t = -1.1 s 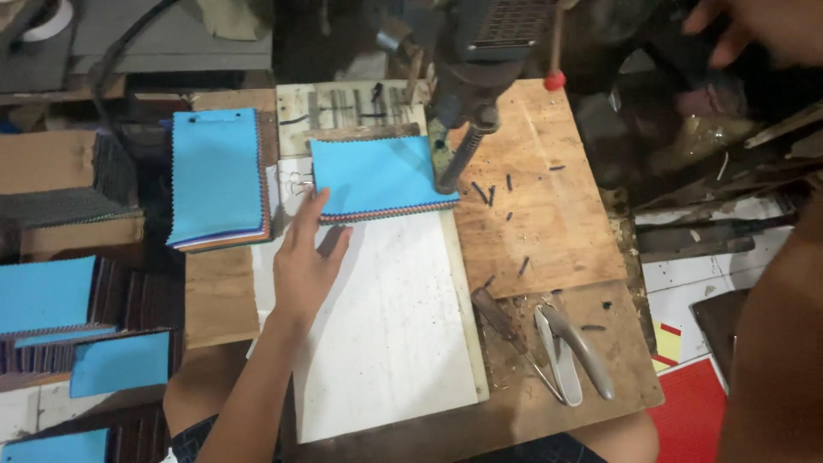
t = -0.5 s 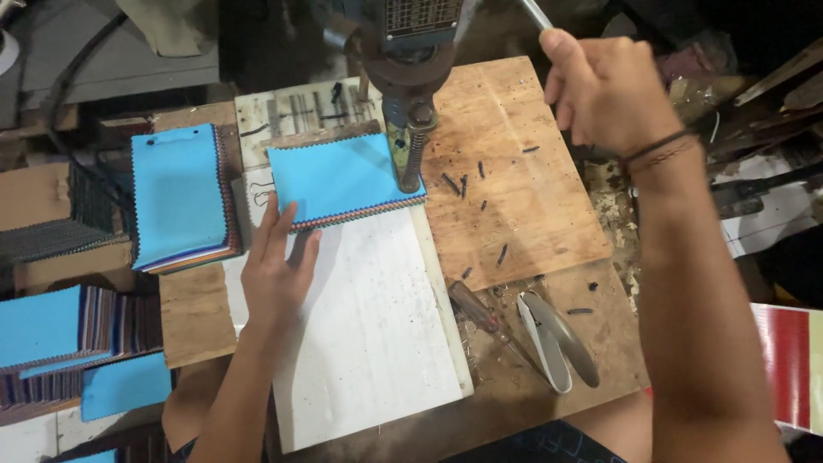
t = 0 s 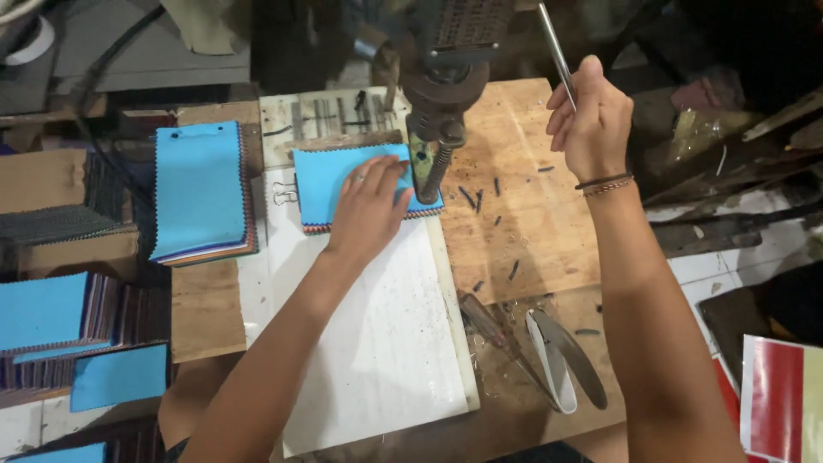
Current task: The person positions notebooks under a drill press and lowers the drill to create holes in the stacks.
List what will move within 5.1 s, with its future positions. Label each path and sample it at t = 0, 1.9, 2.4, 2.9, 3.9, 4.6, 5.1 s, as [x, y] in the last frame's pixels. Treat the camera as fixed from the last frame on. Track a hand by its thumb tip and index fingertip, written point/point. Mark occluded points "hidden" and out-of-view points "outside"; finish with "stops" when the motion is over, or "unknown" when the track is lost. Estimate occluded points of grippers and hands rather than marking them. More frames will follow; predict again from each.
blue-topped fabric swatch stack with green back: [360, 184] [346, 199] [374, 192] [373, 194] [369, 187] stops
drill press feed handle with red knobs: [550, 39] outside hidden hidden outside outside outside
left hand: [410, 191]/[405, 167] [579, 57]/outside [414, 188]/[408, 172] [412, 194]/[412, 170] [411, 186]/[411, 161] stops

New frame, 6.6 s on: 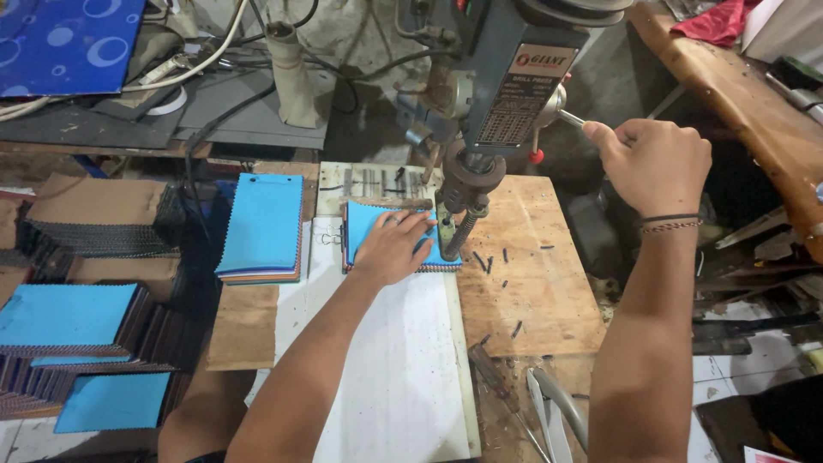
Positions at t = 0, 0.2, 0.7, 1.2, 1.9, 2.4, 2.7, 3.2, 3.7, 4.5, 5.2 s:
drill press feed handle with red knobs: [557, 109] [557, 110] [559, 110] [563, 113] [563, 118] [563, 118] [568, 119] [569, 121] stops
left hand: [432, 240]/[433, 222] [431, 240]/[432, 222] [433, 240]/[434, 222] [408, 279]/[421, 232] [407, 279]/[420, 234] stops
right hand: [589, 123]/[636, 169] [589, 124]/[628, 171] [589, 126]/[628, 174] [590, 130]/[622, 174] [591, 137]/[613, 178] [590, 141]/[609, 180] [594, 143]/[611, 182] [593, 146]/[609, 181] [589, 147]/[603, 182] [590, 151]/[601, 183] [587, 155]/[596, 188]

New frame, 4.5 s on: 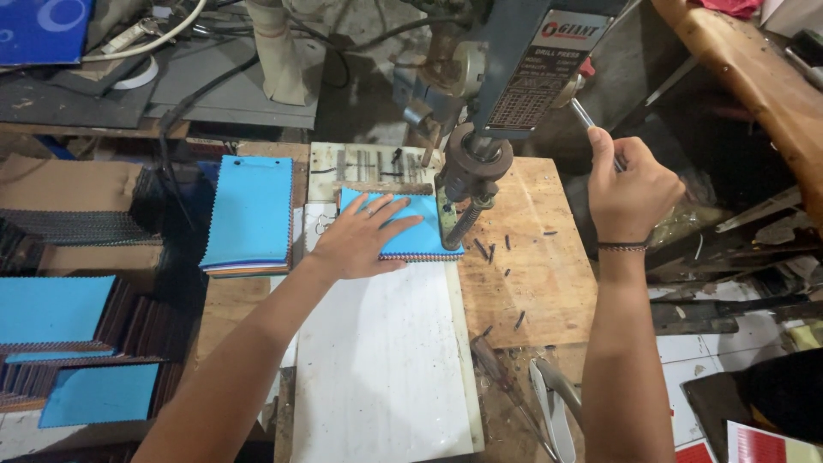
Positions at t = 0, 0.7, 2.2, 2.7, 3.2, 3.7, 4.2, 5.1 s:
right hand: [598, 128]/[607, 162] [594, 131]/[601, 167] [605, 133]/[586, 166] [602, 135]/[583, 168] [603, 136]/[582, 168] [603, 137]/[577, 168] stops

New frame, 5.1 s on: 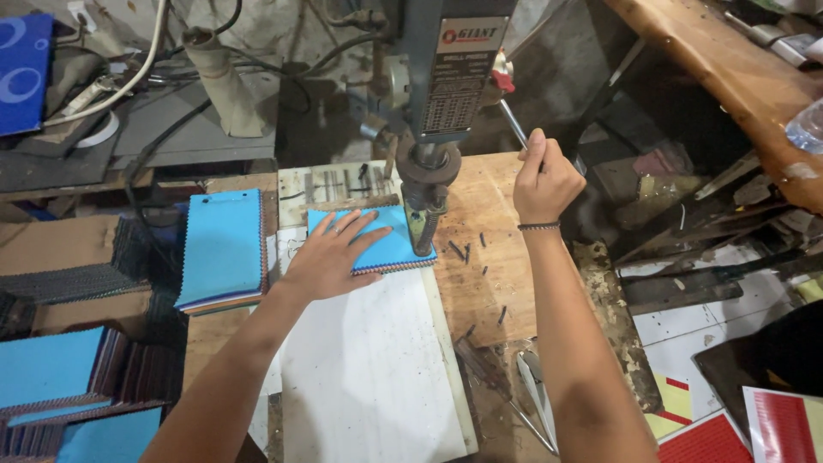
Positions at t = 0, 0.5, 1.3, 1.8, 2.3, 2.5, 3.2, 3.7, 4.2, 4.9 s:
drill press feed handle with red knobs: [502, 93] [504, 93] [507, 94] [509, 95] [511, 96] [512, 96] [518, 82] [522, 87] [530, 90] [503, 76]
right hand: [541, 133]/[526, 162] [542, 134]/[525, 162] [540, 136]/[521, 164] [540, 137]/[520, 163] [541, 137]/[519, 163] [543, 140]/[521, 163] [506, 115]/[549, 59] outside outside outside/[629, 18]

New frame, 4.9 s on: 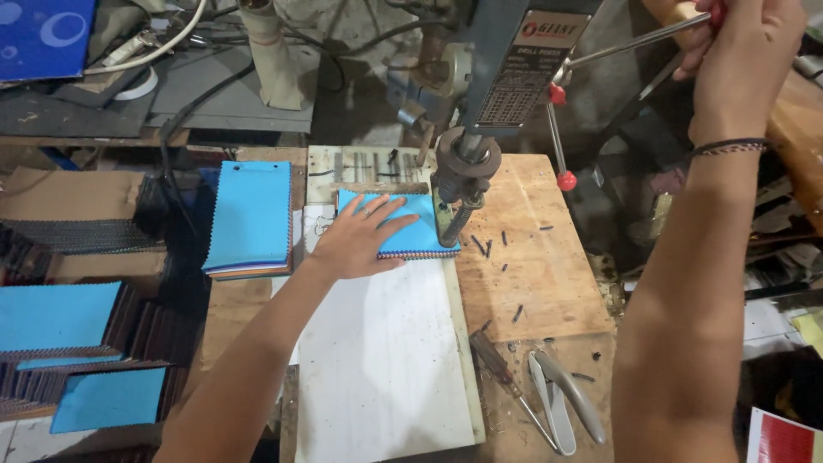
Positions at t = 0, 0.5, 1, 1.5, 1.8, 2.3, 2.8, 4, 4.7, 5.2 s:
blue-topped fabric swatch stack with green back: [396, 225] [397, 227] [397, 228] [397, 228] [396, 229] [396, 230] [390, 219] [393, 218] [398, 231] [384, 325]
drill press feed handle with red knobs: [564, 72] [564, 75] [561, 79] [561, 82] [557, 85] [562, 83] hidden [558, 73] [555, 91] [555, 91]
screwdriver with dark brown handle: [505, 382] [505, 382] [505, 382] [505, 382] [505, 382] [505, 382] [505, 382] [505, 382] [498, 368] [513, 367]
left hand: [405, 263]/[416, 217] [405, 265]/[417, 218] [404, 266]/[416, 220] [404, 267]/[416, 221] [403, 268]/[415, 221] [403, 266]/[415, 219] [397, 257]/[411, 212] [353, 241]/[370, 227] [364, 270]/[383, 250] [361, 385]/[370, 361]
right hand: outside/[705, 27] [746, 11]/[713, 37] [748, 32]/[711, 52] [742, 52]/[711, 70] [736, 74]/[703, 87] [740, 53]/[708, 64] unknown

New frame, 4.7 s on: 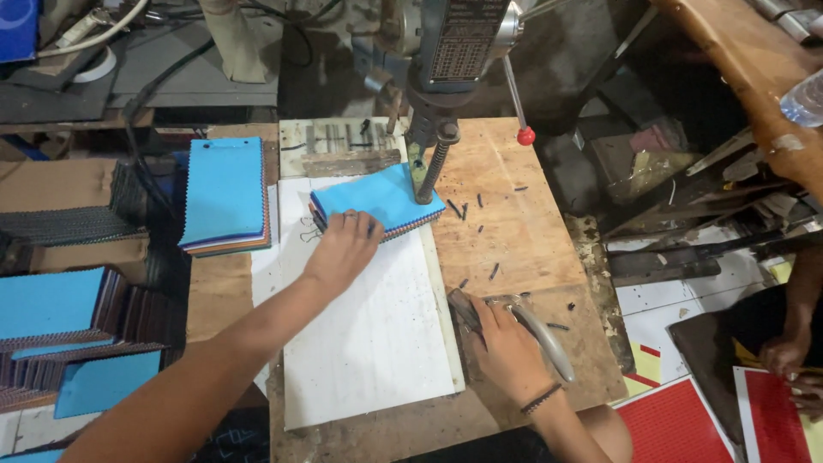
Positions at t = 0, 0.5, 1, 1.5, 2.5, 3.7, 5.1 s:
blue-topped fabric swatch stack with green back: [377, 205] [366, 293] [376, 323] [378, 327] [377, 322] [370, 262] [372, 316]
screwdriver with dark brown handle: [478, 328] [491, 325] [482, 261] [456, 266] [507, 344] [489, 360] hidden
left hand: [346, 245]/[363, 223] [348, 350]/[355, 327] [410, 274]/[390, 258] [400, 279]/[398, 263] [413, 279]/[400, 256] [316, 294]/[303, 270] [304, 290]/[310, 290]
right hand: [473, 335]/[474, 297] [483, 332]/[482, 295] [476, 267]/[516, 231] [448, 276]/[480, 245] [486, 313]/[475, 282] [430, 282]/[425, 246] [425, 350]/[423, 320]

